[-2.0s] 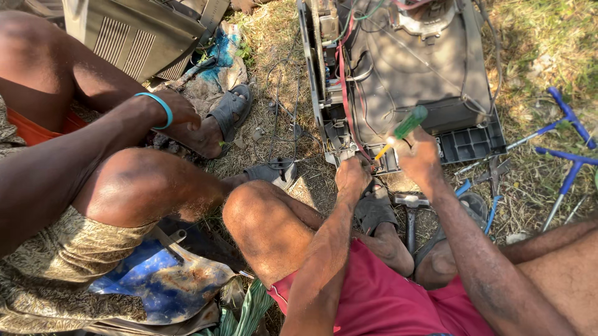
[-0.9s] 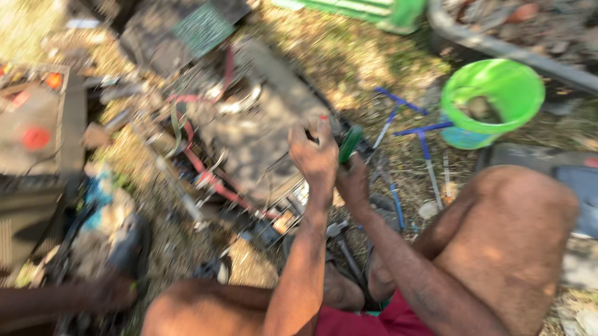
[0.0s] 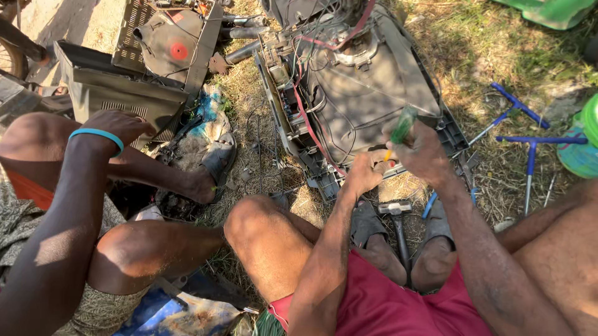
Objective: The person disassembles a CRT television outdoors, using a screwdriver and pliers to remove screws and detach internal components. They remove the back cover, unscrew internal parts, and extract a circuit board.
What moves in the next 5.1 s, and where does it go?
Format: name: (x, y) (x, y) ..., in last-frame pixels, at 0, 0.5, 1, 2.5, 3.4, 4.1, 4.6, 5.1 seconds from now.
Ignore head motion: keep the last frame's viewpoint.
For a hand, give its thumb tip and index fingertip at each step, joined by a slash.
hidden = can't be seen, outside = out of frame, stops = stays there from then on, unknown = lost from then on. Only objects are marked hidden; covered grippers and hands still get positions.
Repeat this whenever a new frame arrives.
green-handled screwdriver: (399, 133) (404, 132) (384, 151) (361, 154) hidden (372, 149) (381, 150) (370, 145)
left hand: (391, 163)/(395, 154) (386, 168)/(388, 148) (380, 166)/(391, 156) (375, 171)/(378, 158) (375, 161)/(371, 152) (374, 155)/(375, 150) (149, 118)/(158, 115) (146, 118)/(157, 115)
right hand: (385, 143)/(387, 130) (395, 123)/(400, 126) (396, 121)/(394, 147) (359, 139)/(358, 154) (367, 124)/(363, 136) (376, 127)/(376, 152) (380, 116)/(379, 138) (368, 134)/(371, 130)

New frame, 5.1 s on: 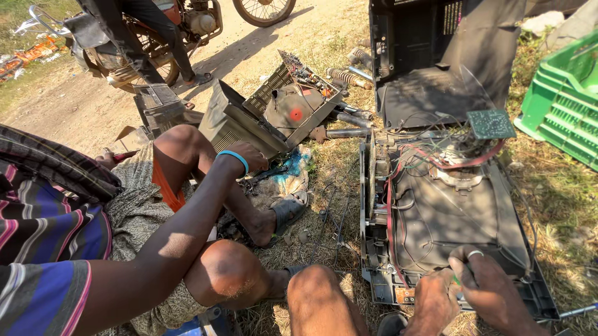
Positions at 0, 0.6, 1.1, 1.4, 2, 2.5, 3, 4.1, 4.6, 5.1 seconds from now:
left hand: (257, 168)/(264, 168) (252, 167)/(263, 168) (253, 173)/(261, 174) (252, 172)/(261, 172) (252, 172)/(260, 173) (255, 164)/(263, 163) (274, 160)/(284, 160) (262, 164)/(271, 165) (261, 171)/(269, 169) (262, 171)/(265, 170)
right hand: (457, 266)/(460, 262) (471, 250)/(461, 272) (465, 248)/(458, 273) (471, 257)/(461, 274) (449, 270)/(456, 261) (453, 277)/(461, 260) (457, 278)/(459, 264) (454, 276)/(458, 253) (452, 284)/(455, 258) (458, 288)/(456, 262)

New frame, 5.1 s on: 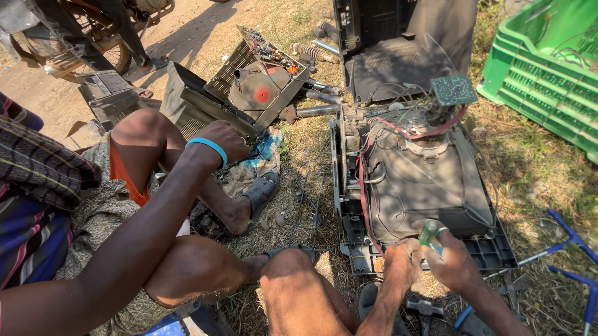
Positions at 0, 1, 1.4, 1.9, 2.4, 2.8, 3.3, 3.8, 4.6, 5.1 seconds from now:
green-handled screwdriver: (426, 237) (443, 241) (434, 242) (432, 238) (433, 230) (451, 242) (465, 250) hidden hidden hidden
left hand: (228, 153)/(231, 151) (229, 160)/(234, 157) (224, 161)/(233, 157) (234, 160)/(235, 157) (409, 213)/(416, 214) (444, 221)/(433, 219) (461, 232)/(458, 224) (469, 245)/(469, 238) outside (500, 219)/(500, 213)
right hand: (425, 248)/(423, 225) (436, 246)/(440, 234) (428, 247)/(434, 234) (424, 246)/(429, 234) (428, 243)/(433, 229) (445, 247)/(446, 232) (470, 228)/(466, 231) (476, 240)/(467, 243) outside (501, 221)/(486, 215)

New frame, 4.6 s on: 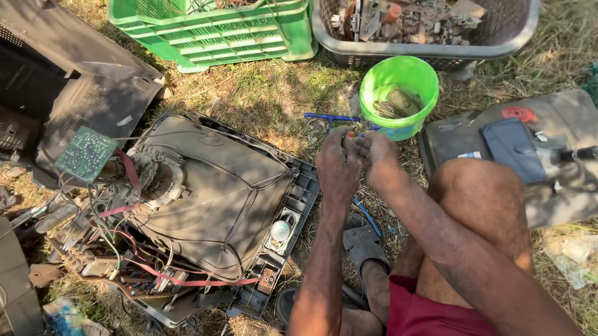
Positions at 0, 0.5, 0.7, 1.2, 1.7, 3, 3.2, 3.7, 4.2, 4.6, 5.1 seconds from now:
green-handled screwdriver: hidden hidden (228, 212) (233, 197) (247, 185) (249, 199) (247, 199) (249, 193) (255, 191) (251, 189) (249, 188)
left hand: (347, 136)/(348, 130) (234, 189)/(232, 182) (206, 204)/(192, 197) (248, 199)/(223, 181) (252, 187)/(249, 176) (249, 194)/(243, 187) (246, 193)/(234, 183) (248, 191)/(251, 184) (253, 197)/(258, 186) (252, 197)/(257, 187) (254, 195)/(246, 181)
right hand: (368, 130)/(362, 133) (242, 183)/(233, 186) (224, 216)/(200, 208) (230, 199)/(214, 188) (242, 186)/(226, 176) (247, 207)/(241, 191) (231, 195)/(234, 188) (232, 178)/(244, 187) (232, 169)/(253, 185) (229, 171)/(247, 190) (228, 174)/(243, 189)

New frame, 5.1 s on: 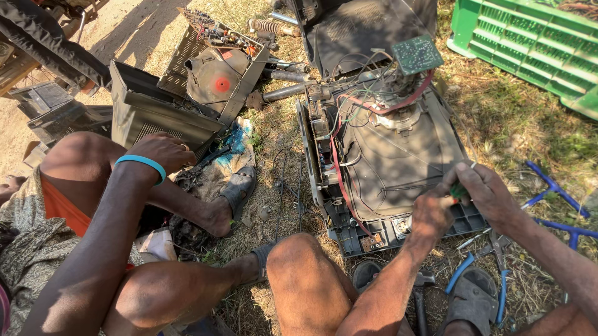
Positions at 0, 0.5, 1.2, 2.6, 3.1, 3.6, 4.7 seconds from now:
left hand: (449, 200)/(455, 185) (454, 196)/(458, 187) (456, 202)/(457, 181) (452, 204)/(447, 188) (453, 203)/(452, 196) (448, 205)/(455, 197) (454, 201)/(446, 199)
right hand: (461, 168)/(453, 189) (462, 166)/(457, 192) (455, 179)/(446, 190) (450, 206)/(448, 180) (443, 198)/(449, 184) (447, 202)/(444, 184) (450, 197)/(460, 178)

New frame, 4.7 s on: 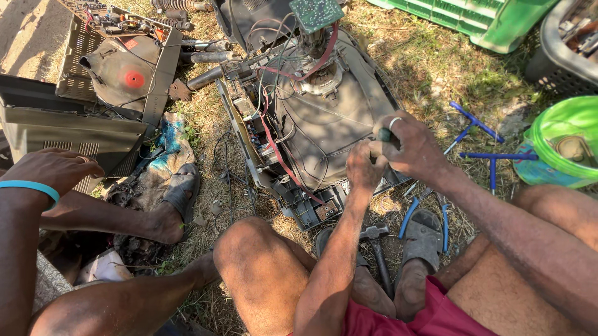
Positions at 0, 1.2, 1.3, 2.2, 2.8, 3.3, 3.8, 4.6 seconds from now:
green-handled screwdriver: (383, 139) (380, 139) (379, 141) (356, 143) (445, 139) (416, 135) (436, 126) (424, 133)
small metal TV speaker: hidden hidden hidden hidden (367, 187) (370, 179) (375, 180) (372, 173)
left hand: (384, 150)/(377, 150) (385, 153)/(380, 149) (387, 153)/(376, 154) (371, 150)/(361, 142) (430, 161)/(428, 152) (370, 185)/(367, 166) (365, 192)/(366, 171) (355, 173)/(360, 163)
right hand: (376, 147)/(382, 127) (394, 140)/(378, 121) (398, 140)/(387, 131) (375, 167)/(382, 166) (507, 139)/(481, 129) (423, 109)/(409, 109) (437, 91)/(430, 93) (432, 96)/(423, 96)

